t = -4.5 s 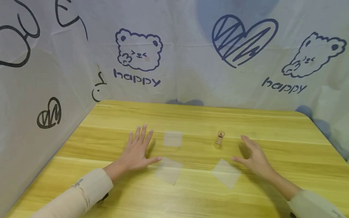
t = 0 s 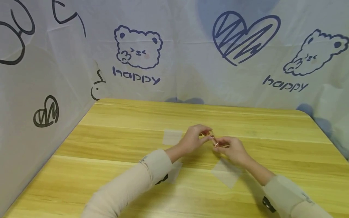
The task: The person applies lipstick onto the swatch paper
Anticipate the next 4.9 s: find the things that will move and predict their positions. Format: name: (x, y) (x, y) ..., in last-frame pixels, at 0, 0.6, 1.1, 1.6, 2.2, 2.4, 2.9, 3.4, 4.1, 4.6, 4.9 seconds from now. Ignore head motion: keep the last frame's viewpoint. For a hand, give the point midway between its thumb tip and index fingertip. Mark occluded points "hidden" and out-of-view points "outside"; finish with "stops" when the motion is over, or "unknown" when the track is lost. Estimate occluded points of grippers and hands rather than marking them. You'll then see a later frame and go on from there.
red lipstick in metallic tube: (216, 144) (213, 148) (207, 152) (201, 156) (197, 157) (197, 157) (196, 159) (197, 161) (199, 160) (200, 161) (202, 160)
clear lipstick cap: (212, 136) (204, 142) (195, 147) (187, 153) (186, 156) (186, 156) (186, 158) stops
left hand: (210, 133) (202, 139) (193, 145) (187, 152) (188, 155) (188, 155) (189, 158) stops
right hand: (211, 144) (210, 148) (205, 151) (199, 155) (195, 157) (195, 157) (195, 159) (196, 160) (198, 160) stops

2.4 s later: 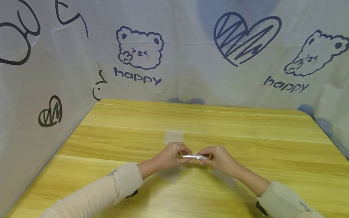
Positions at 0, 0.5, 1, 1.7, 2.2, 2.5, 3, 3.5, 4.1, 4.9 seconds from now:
red lipstick in metallic tube: (198, 157) (198, 159) (198, 161) (200, 160) (201, 161) (203, 160) (208, 159) (213, 155) (222, 145) (223, 145)
clear lipstick cap: (187, 156) (187, 158) (189, 159) (189, 159) (190, 160) (188, 159) (190, 156) (195, 152) (201, 139) (206, 129)
left hand: (190, 155) (190, 158) (190, 160) (192, 159) (191, 160) (191, 158) (191, 155) (193, 150) (199, 139) (203, 131)
right hand: (197, 158) (197, 159) (197, 160) (199, 160) (200, 161) (201, 160) (206, 158) (210, 155) (219, 147) (219, 147)

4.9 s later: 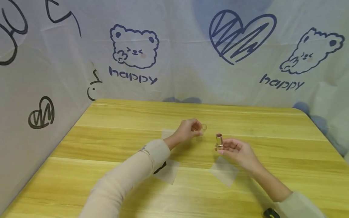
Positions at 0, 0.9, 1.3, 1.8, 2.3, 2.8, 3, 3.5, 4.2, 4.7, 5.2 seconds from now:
red lipstick in metallic tube: (219, 144) (218, 145) (218, 145) (216, 146) (211, 147) (204, 151) (201, 150) (196, 153) stops
left hand: (200, 130) (198, 133) (198, 132) (197, 132) (194, 135) (197, 140) (198, 142) (195, 146) (195, 144) (196, 145) (197, 147)
right hand: (216, 146) (214, 147) (215, 147) (213, 147) (208, 148) (201, 152) (198, 152) (193, 154) (191, 155) stops

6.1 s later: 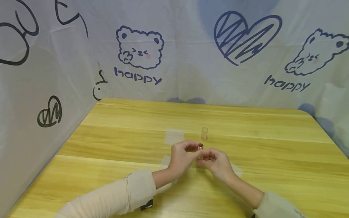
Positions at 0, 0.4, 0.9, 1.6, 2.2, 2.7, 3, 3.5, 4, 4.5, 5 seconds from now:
red lipstick in metallic tube: (200, 153) (200, 154) (200, 152) (198, 153) (199, 153) (199, 153) (198, 153) (198, 152) (203, 140) (201, 136) (196, 134)
left hand: (201, 146) (201, 146) (200, 145) (199, 144) (199, 146) (199, 146) (198, 145) (196, 145) (180, 131) (172, 129) (170, 134)
right hand: (196, 156) (195, 155) (196, 155) (195, 154) (196, 155) (195, 154) (195, 154) (195, 154) (199, 144) (199, 139) (195, 138)

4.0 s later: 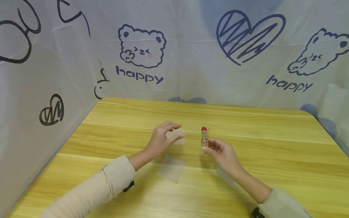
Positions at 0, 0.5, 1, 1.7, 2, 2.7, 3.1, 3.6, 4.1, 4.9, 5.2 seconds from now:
red lipstick in metallic tube: (204, 139) (203, 135) (197, 133) (187, 129) (184, 128) (182, 126) (178, 127) (176, 128) stops
left hand: (182, 131) (174, 129) (171, 133) stops
right hand: (200, 143) (200, 138) (196, 137) (188, 131) (184, 127) (180, 124) (176, 125) (174, 124) (173, 125) stops

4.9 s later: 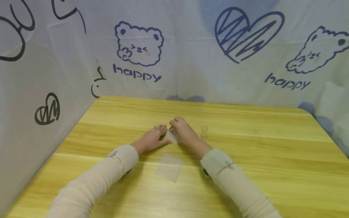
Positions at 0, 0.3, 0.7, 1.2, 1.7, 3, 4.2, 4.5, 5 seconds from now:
red lipstick in metallic tube: (172, 128) (172, 128) (172, 129) (174, 131) (175, 132) (177, 135) (180, 138) stops
right hand: (171, 125) (170, 126) (171, 126) (173, 128) (174, 129) (177, 131) (179, 135) stops

